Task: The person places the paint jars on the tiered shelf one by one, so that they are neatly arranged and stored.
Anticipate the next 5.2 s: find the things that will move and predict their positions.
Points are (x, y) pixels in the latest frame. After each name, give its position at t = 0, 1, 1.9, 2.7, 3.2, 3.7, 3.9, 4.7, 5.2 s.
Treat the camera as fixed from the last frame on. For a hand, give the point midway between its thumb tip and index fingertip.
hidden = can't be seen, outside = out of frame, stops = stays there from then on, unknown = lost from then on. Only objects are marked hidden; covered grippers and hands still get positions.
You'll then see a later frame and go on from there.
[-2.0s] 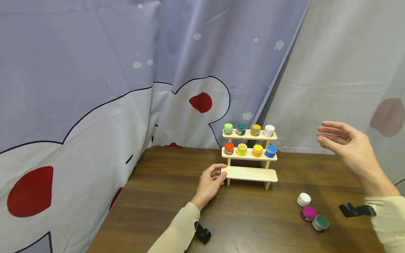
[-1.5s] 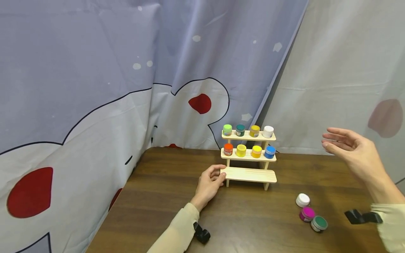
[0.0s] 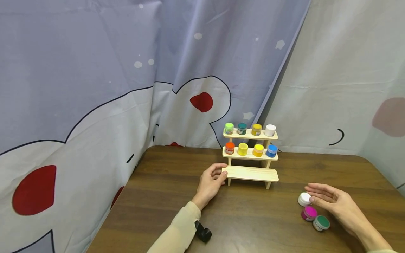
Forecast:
white paint jar: (304, 199) (304, 198) (304, 198) (305, 195) (300, 174) (287, 157) (281, 153) (260, 150) (245, 155)
right hand: (305, 190) (302, 196) (302, 197) (302, 193) (298, 173) (284, 156) (279, 152) (258, 150) (243, 155)

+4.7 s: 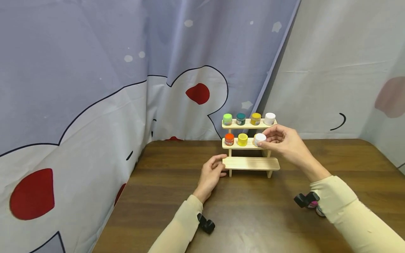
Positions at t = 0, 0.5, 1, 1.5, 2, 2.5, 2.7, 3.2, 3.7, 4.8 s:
white paint jar: (259, 140) (245, 146) (233, 154) (231, 157) stops
right hand: (257, 140) (243, 145) (231, 152) (228, 155) (227, 158) (227, 158) (228, 158) (228, 158) (229, 159) (234, 157)

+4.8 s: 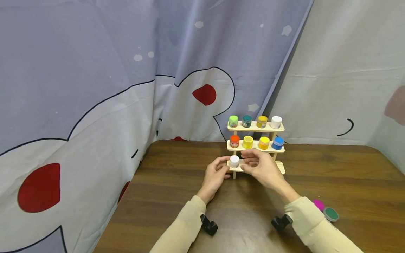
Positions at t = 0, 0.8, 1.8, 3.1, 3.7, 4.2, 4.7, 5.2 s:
right hand: (239, 159) (268, 144) (327, 161) (322, 208) (323, 212) (322, 212) (324, 210) (327, 208)

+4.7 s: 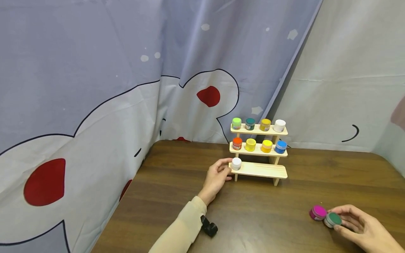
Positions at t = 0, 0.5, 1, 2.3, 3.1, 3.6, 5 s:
dark green paint jar: (333, 221) (335, 218) (339, 205) (291, 161) (258, 160) (251, 163) (250, 165)
right hand: (326, 217) (330, 214) (334, 203) (286, 160) (255, 158) (248, 160) (247, 163)

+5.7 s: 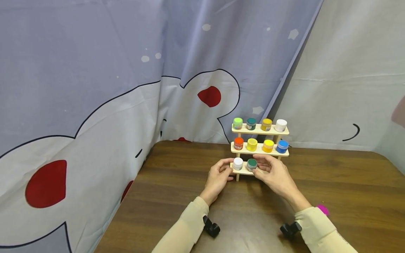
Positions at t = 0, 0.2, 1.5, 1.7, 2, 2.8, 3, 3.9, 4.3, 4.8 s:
right hand: (250, 163) (252, 161) (291, 143) (304, 142) (315, 146) (320, 182) (320, 186) (317, 202) (317, 207) (317, 208)

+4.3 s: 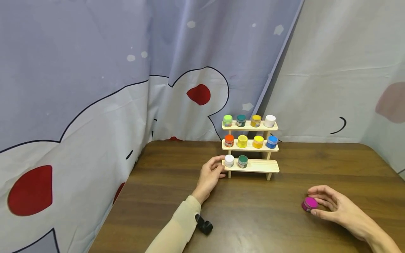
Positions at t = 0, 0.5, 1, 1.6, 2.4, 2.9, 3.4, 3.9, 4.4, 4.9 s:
magenta paint jar: (309, 204) (309, 204) (309, 203) (309, 202) (306, 179) (300, 154) (281, 146) (266, 154) (261, 159) (259, 162)

